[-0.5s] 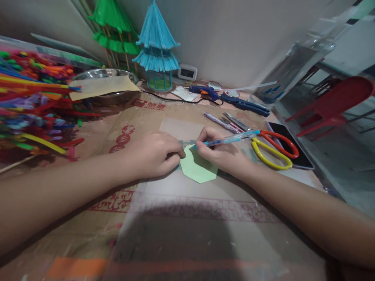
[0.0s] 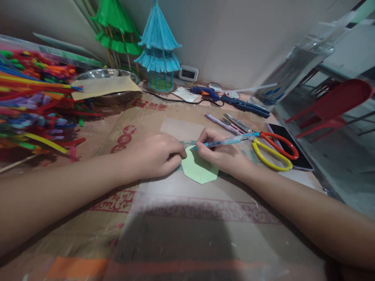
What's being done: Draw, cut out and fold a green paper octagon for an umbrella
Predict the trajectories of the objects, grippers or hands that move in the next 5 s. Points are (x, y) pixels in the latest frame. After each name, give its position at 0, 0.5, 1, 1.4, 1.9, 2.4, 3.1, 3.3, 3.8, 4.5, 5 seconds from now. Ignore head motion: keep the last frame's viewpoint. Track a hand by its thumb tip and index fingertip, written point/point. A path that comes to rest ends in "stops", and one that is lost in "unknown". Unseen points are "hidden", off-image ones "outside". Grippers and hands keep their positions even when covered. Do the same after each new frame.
blue and clear pen: (227, 141) (231, 138) (236, 148) (192, 159) (189, 156) (125, 107) (108, 123) stops
small grey eraser: hidden hidden hidden hidden hidden (218, 138) (204, 150) (200, 150) (201, 147) (203, 140) (207, 151)
left hand: (177, 154)/(183, 159) (176, 147)/(181, 152) (186, 145)/(188, 142) (195, 189)/(205, 159) (198, 190)/(195, 164) (146, 118)/(131, 131) (194, 177)/(196, 172) (193, 176)/(193, 173) stops
right hand: (196, 145)/(201, 148) (198, 143)/(203, 146) (201, 136)/(200, 134) (200, 144)/(190, 129) (200, 144)/(189, 129) (221, 128)/(214, 121) (207, 151)/(203, 150) (204, 150)/(199, 152) (203, 147)/(200, 146) (205, 142)/(203, 140) (208, 154)/(207, 154)

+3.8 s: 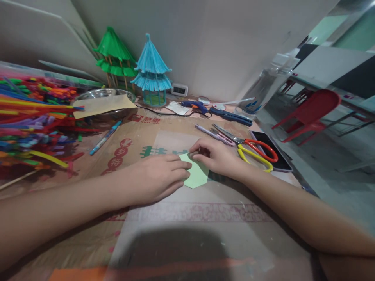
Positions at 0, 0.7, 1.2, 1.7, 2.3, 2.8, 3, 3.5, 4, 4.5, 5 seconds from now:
light green paper octagon: (194, 171) (193, 169) (193, 170) (191, 170) (190, 171) (189, 170) (189, 169) (191, 167) (187, 169) stops
small grey eraser: (192, 155) (193, 149) (197, 159) (194, 160) (191, 166) (191, 161) (193, 157) (197, 146) (191, 173) (191, 177) (195, 177)
left hand: (185, 182)/(188, 179) (184, 181)/(187, 179) (183, 182)/(187, 178) (178, 172)/(186, 157) (179, 173)/(186, 161) (177, 174)/(185, 160) (176, 174)/(185, 159) (179, 166)/(187, 156) (179, 173)/(191, 168) stops
right hand: (194, 155)/(191, 154) (195, 150)/(193, 149) (199, 161)/(197, 161) (195, 159)/(195, 156) (191, 166)/(193, 164) (192, 161)/(192, 159) (193, 156)/(194, 153) (195, 145)/(197, 142) (193, 176)/(194, 174) (193, 178)/(194, 177) (198, 180)/(198, 179)

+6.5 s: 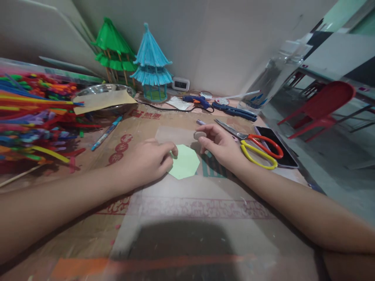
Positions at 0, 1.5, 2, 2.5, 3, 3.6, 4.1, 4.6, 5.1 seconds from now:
small grey eraser: (199, 136) (195, 161) (195, 159) (198, 146) (194, 166) (194, 166) (196, 163) (192, 163) (192, 167)
left hand: (168, 157)/(172, 156) (181, 174)/(190, 172) (181, 174)/(190, 173) (181, 174)/(190, 168) (182, 174)/(188, 173) stops
right hand: (195, 138)/(196, 132) (195, 159)/(198, 160) (196, 158)/(199, 159) (196, 147)/(196, 145) (195, 166)/(197, 164) (196, 167)/(198, 166) (197, 163)/(200, 160) (193, 166)/(196, 164) (194, 168)/(197, 165)

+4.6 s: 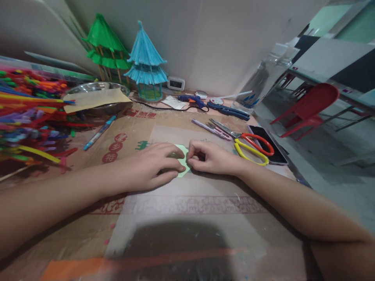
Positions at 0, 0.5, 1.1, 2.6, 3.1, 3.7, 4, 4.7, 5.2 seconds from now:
light green paper octagon: (182, 160) (182, 160) (176, 159) (178, 160) (175, 162) stops
small grey eraser: (188, 162) (188, 166) (193, 155) (200, 136) (184, 167) (183, 169) (184, 167) (185, 173) (186, 176)
left hand: (177, 172)/(184, 173) (177, 172)/(184, 174) (173, 160)/(172, 157) (173, 159)/(171, 156) (174, 162)/(178, 159) (173, 174)/(177, 164) (174, 172)/(180, 163) stops
right hand: (189, 165)/(192, 163) (190, 167)/(192, 164) (193, 146)/(191, 150) (197, 145)/(198, 147) (183, 166)/(181, 165) (183, 169)/(182, 170) (183, 167)/(183, 167) (186, 175)/(184, 177) (186, 178)/(186, 179)

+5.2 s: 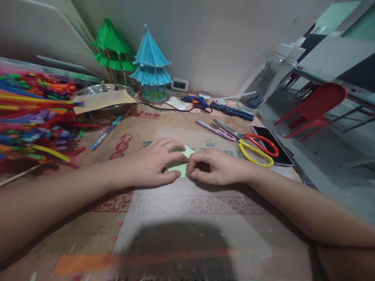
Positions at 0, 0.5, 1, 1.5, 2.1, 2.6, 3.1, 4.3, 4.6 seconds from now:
light green paper octagon: (181, 163) (184, 163) (184, 162) (183, 163) (183, 165) (164, 132) (174, 148) (186, 157) (186, 160)
small grey eraser: (190, 176) (206, 137) hidden hidden hidden (206, 131) stops
left hand: (178, 174)/(185, 165) (183, 169)/(188, 147) (185, 167)/(185, 153) (181, 168)/(186, 150) (181, 170)/(188, 155) (172, 137)/(170, 126) (175, 136)/(173, 127) (172, 152)/(177, 149) (169, 152)/(175, 151)
right hand: (191, 178)/(190, 179) (207, 136)/(207, 137) (207, 151)/(198, 136) (207, 147)/(200, 131) (204, 150)/(197, 133) (202, 208)/(185, 186) (198, 234)/(180, 224) (211, 138)/(209, 138) (210, 141)/(201, 131)

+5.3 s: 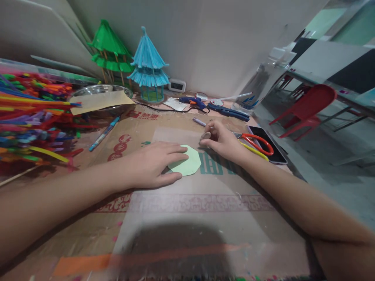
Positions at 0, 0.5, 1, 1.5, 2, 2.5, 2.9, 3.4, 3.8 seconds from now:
small grey eraser: (205, 137) (200, 158) (202, 156) (200, 161) (203, 159) (203, 151) (201, 152) (199, 151) (198, 147)
left hand: (179, 175)/(187, 159) (180, 166)/(191, 165) (180, 165)/(192, 167) (180, 165)/(193, 167) (178, 165)/(192, 168) (178, 166)/(191, 167) (180, 164)/(186, 163) (182, 166)/(190, 149) (184, 167)/(189, 145)
right hand: (200, 142)/(204, 134) (198, 160)/(199, 158) (201, 160)/(202, 157) (201, 163)/(202, 160) (203, 163)/(204, 159) (202, 155)/(205, 149) (201, 155)/(205, 150) (196, 152)/(198, 148) (195, 148)/(198, 145)

